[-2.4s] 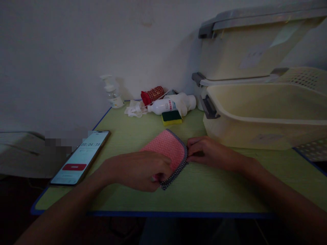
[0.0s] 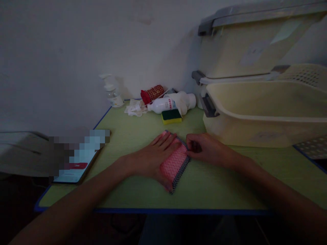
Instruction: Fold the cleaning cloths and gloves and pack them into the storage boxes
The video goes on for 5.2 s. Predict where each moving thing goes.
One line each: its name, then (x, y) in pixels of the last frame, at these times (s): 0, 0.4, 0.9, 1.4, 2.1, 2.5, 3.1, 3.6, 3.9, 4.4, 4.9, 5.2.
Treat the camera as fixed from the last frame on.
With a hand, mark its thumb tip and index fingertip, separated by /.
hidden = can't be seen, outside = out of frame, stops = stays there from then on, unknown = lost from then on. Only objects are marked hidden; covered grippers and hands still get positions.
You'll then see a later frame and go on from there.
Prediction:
pink cleaning cloth: (167, 157) (171, 156) (177, 153) (176, 151) (176, 151) (175, 151) (171, 146) (177, 150) stops
left hand: (171, 189)/(179, 141) (183, 189)/(181, 138) (196, 175)/(182, 138) (170, 158)/(169, 132) (171, 165)/(168, 133) (172, 165)/(168, 133) (174, 153)/(158, 136) (168, 142)/(173, 134) (168, 142)/(175, 132) (171, 142)/(172, 137) (170, 140)/(175, 135) (176, 149)/(179, 137)
right hand: (189, 151)/(192, 151) (187, 147)/(178, 146) (187, 138)/(182, 143) (177, 151)/(172, 136) (175, 169)/(173, 136) (179, 175)/(173, 136) (183, 152)/(178, 148) (184, 150)/(180, 143) (183, 149)/(179, 142) (185, 146)/(178, 142) (182, 151)/(176, 135) (182, 150)/(176, 134)

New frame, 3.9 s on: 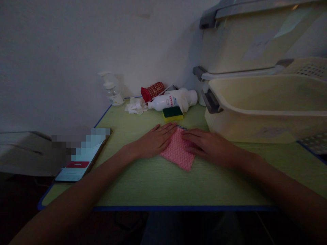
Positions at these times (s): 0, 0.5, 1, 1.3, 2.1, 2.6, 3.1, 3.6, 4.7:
left hand: (170, 139)/(177, 129) (173, 140)/(174, 135) (172, 137)/(177, 133) (178, 147)/(181, 135) (180, 161)/(181, 132) (179, 174)/(178, 133) (175, 168)/(177, 148) (163, 165)/(172, 159) (155, 147)/(162, 151)
right hand: (185, 146)/(181, 139) (187, 143)/(180, 139) (184, 148)/(178, 133) (184, 147)/(178, 132) (181, 162)/(179, 130) (183, 170)/(179, 132) (192, 168)/(178, 142) (199, 159)/(183, 153) (200, 144)/(187, 144)

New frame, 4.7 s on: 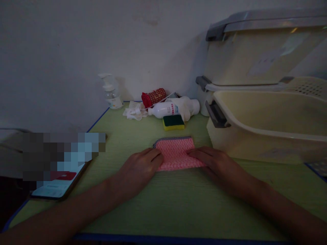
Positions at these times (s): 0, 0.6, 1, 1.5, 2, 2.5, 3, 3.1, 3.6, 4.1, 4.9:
left hand: (153, 159)/(161, 164) (159, 156)/(161, 159) (162, 152)/(160, 155) (162, 148)/(163, 141) (167, 152)/(174, 151) (166, 163)/(180, 154) (175, 173)/(181, 154) (177, 174)/(182, 158) (174, 175)/(179, 153) (171, 176)/(174, 151) (166, 191)/(186, 174)
right hand: (202, 159)/(187, 158) (193, 158)/(189, 160) (190, 153)/(191, 157) (190, 151)/(189, 152) (190, 150)/(188, 149) (188, 149)/(187, 153) (188, 155)/(180, 152) (180, 167)/(171, 153) (174, 181)/(169, 148) (176, 175)/(171, 150) (175, 177)/(172, 148)

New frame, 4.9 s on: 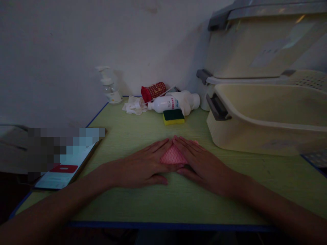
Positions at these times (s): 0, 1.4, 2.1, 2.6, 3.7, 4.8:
pink cleaning cloth: (174, 152) (177, 144) (177, 141) (176, 138) (175, 146) (177, 147)
left hand: (167, 182)/(186, 166) (165, 146)/(166, 144) (165, 136)/(155, 137) (161, 129)/(155, 135) (165, 150)/(164, 153) (157, 150)/(171, 144)
right hand: (176, 169)/(172, 141) (192, 148)/(182, 142) (186, 140)/(191, 140) (189, 135)/(190, 143) (189, 146)/(183, 150) (199, 147)/(184, 145)

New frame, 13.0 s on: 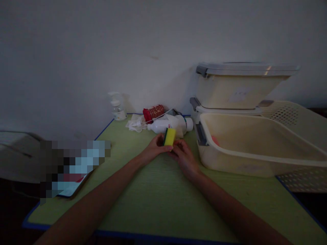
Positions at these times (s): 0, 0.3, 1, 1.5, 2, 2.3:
left hand: (173, 147)/(166, 140) (176, 146)/(165, 143) (171, 138)/(168, 142) (169, 142)/(170, 144) (167, 146)/(170, 146) (173, 144)/(171, 141)
right hand: (170, 144)/(174, 145) (171, 146)/(175, 144) (175, 144)/(179, 142) (177, 142)/(181, 142) stops

